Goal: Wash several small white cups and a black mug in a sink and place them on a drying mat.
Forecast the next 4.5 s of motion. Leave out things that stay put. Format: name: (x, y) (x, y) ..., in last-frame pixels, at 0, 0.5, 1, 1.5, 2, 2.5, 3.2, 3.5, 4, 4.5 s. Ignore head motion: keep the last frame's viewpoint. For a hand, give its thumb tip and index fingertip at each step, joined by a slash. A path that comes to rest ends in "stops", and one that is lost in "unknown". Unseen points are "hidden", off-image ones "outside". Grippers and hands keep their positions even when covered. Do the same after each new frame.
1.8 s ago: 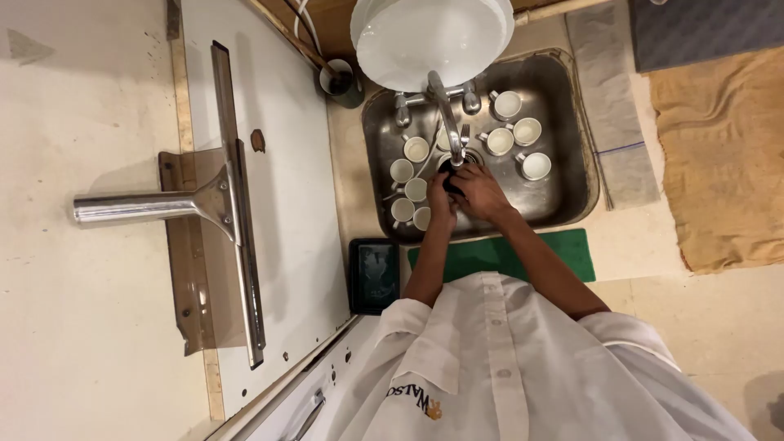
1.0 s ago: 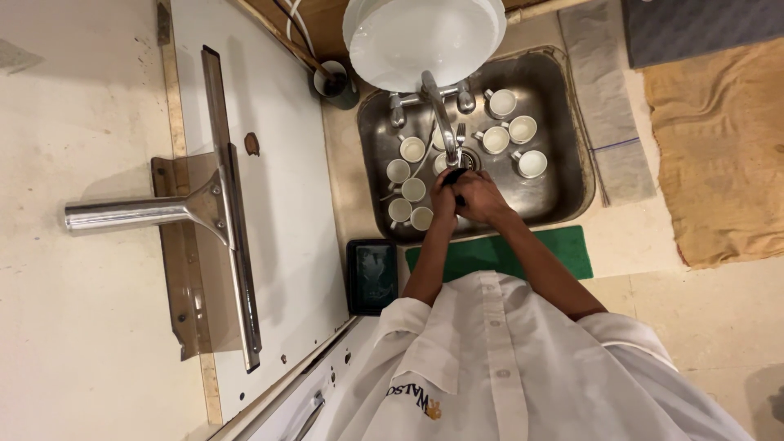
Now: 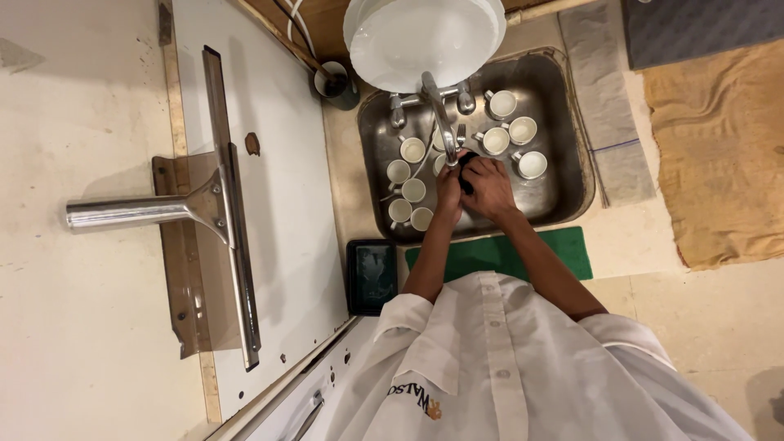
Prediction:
left hand: (459, 164)/(464, 152) (462, 170)/(472, 157) (457, 168)/(465, 156) (459, 170)/(457, 153) (458, 177)/(459, 155) (458, 176)/(459, 157) (454, 162)/(457, 159) (458, 153)/(448, 150) (472, 165)/(439, 149) (474, 169)/(442, 146)
right hand: (463, 195)/(462, 175) (463, 197)/(466, 180) (463, 197)/(459, 178) (466, 198)/(464, 181) (465, 198)/(464, 182) (465, 198)/(464, 184) (465, 170)/(466, 169) (471, 156)/(468, 161) (475, 151)/(464, 158) (464, 157)/(469, 148)

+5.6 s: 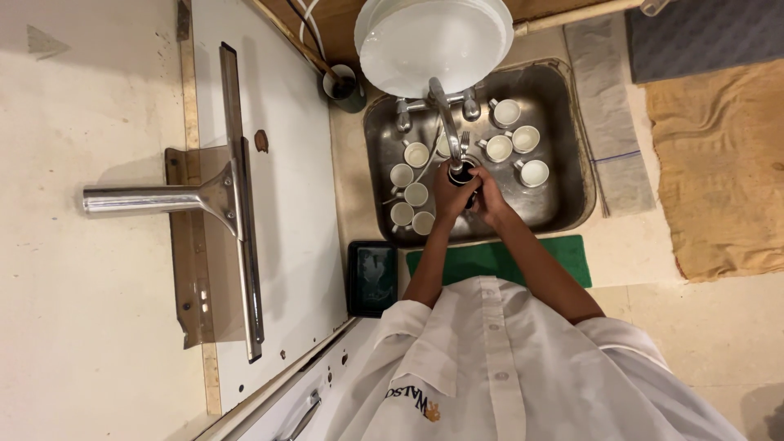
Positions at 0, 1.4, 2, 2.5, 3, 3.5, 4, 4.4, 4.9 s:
left hand: (478, 178)/(459, 161) (480, 179)/(466, 162) (479, 180)/(463, 160) (481, 179)/(465, 161) (475, 171)/(459, 160) (447, 167)/(445, 165) (437, 160)/(446, 177) (437, 171)/(435, 171) (445, 175)/(442, 167)
right hand: (472, 168)/(463, 175) (471, 164)/(461, 174) (470, 163)/(465, 180) (472, 165)/(463, 169) (481, 163)/(479, 157) (471, 167)/(467, 162) (467, 172)/(466, 166) (465, 174)/(462, 173) (471, 168)/(463, 172)

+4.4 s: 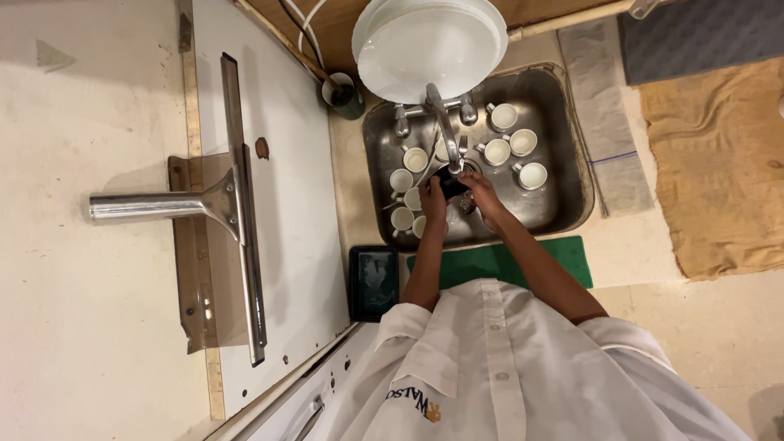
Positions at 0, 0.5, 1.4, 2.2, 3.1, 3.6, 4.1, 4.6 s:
black mug: (451, 183) (457, 184) (472, 179) (451, 188) (458, 171) (460, 171) (467, 172) (473, 183)
left hand: (435, 176)/(433, 176) (443, 179)/(440, 171) (457, 172)/(458, 172) (442, 178)/(445, 180) (450, 175)/(459, 177) (448, 176)/(457, 183) (450, 177)/(458, 182) (454, 174)/(456, 175)
right hand: (463, 178)/(460, 176) (468, 171)/(461, 176) (483, 168)/(480, 172) (459, 187)/(460, 182) (470, 196)/(462, 184) (469, 194)/(462, 183) (465, 193)/(461, 178) (487, 180)/(481, 176)

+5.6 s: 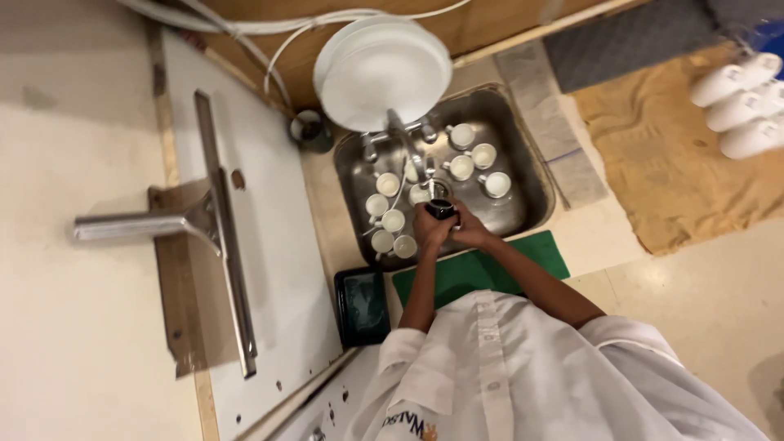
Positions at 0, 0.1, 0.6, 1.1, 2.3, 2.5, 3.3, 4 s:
black mug: (441, 211) (441, 214) (455, 219) (520, 206) (716, 188) (717, 189) (712, 165) hidden
small white cup: (496, 185) (496, 185) (496, 185) (496, 185) (496, 185) (496, 185) (496, 185) (453, 177)
left hand: (458, 215)/(428, 204) (458, 217)/(427, 205) (454, 234)/(434, 212) (505, 226)/(483, 199) (524, 241)/(523, 237) (520, 242)/(518, 236) (442, 225)/(437, 218) (396, 236)/(390, 227)
right hand: (443, 233)/(448, 195) (444, 237)/(448, 196) (443, 231)/(461, 205) (495, 221)/(519, 194) (667, 190)/(716, 190) (668, 190)/(717, 189) (601, 172)/(639, 166) (467, 202)/(462, 183)

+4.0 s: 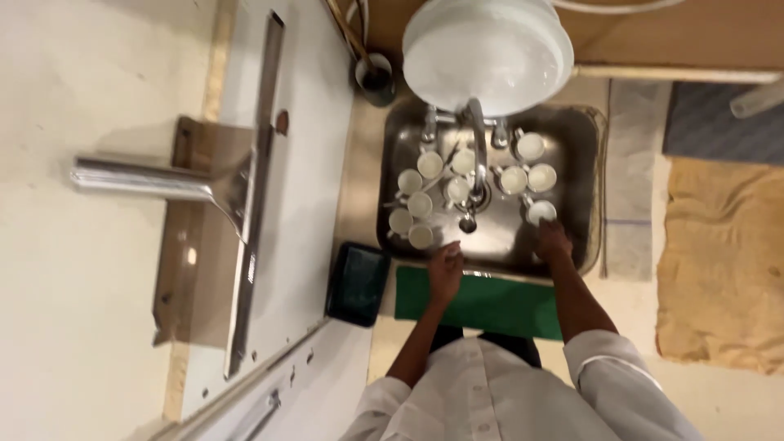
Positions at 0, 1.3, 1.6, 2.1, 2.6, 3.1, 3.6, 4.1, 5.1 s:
small white cup: (540, 214) (492, 210) (495, 206) (497, 216) (487, 212) (494, 217) (500, 214) stops
left hand: (459, 251)/(457, 239) (502, 202)/(486, 187) (502, 205)/(480, 184) (483, 192)/(481, 191) (469, 193)/(478, 196) (481, 223)/(489, 200) (488, 203)/(487, 193) (473, 195)/(490, 206) (474, 196)/(489, 207)
right hand: (535, 239)/(538, 217) (506, 197)/(493, 192) (508, 199)/(493, 197) (503, 200)/(496, 199) (493, 209)/(484, 202) (492, 217)/(487, 212) (501, 207)/(495, 208) (492, 225)/(489, 217) (498, 235)/(496, 220)

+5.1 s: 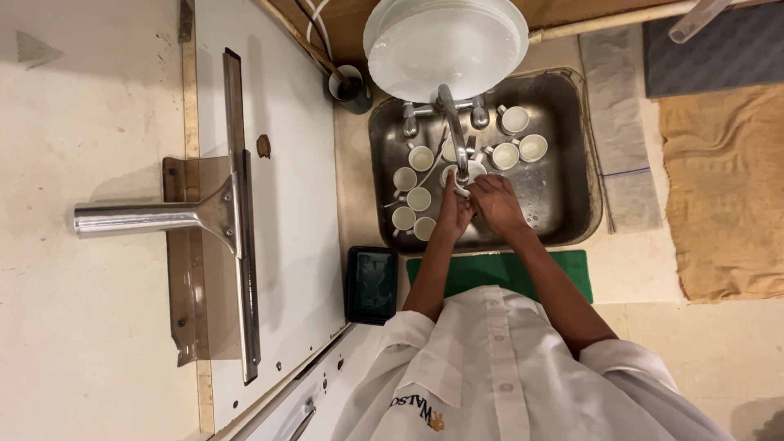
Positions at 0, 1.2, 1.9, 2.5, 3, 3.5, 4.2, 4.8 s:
left hand: (447, 173)/(465, 180) (453, 176)/(459, 174) (454, 175)/(453, 165) (452, 176)/(468, 178) (454, 178)/(479, 180) (452, 173)/(476, 170) (441, 166)/(465, 162) (444, 169)/(447, 166)
right hand: (474, 202)/(469, 188) (468, 205)/(464, 191) (464, 186)/(462, 176) (472, 204)/(465, 189) (467, 202)/(466, 194) (470, 200)/(470, 164) (468, 190)/(469, 178) (467, 191)/(468, 182)

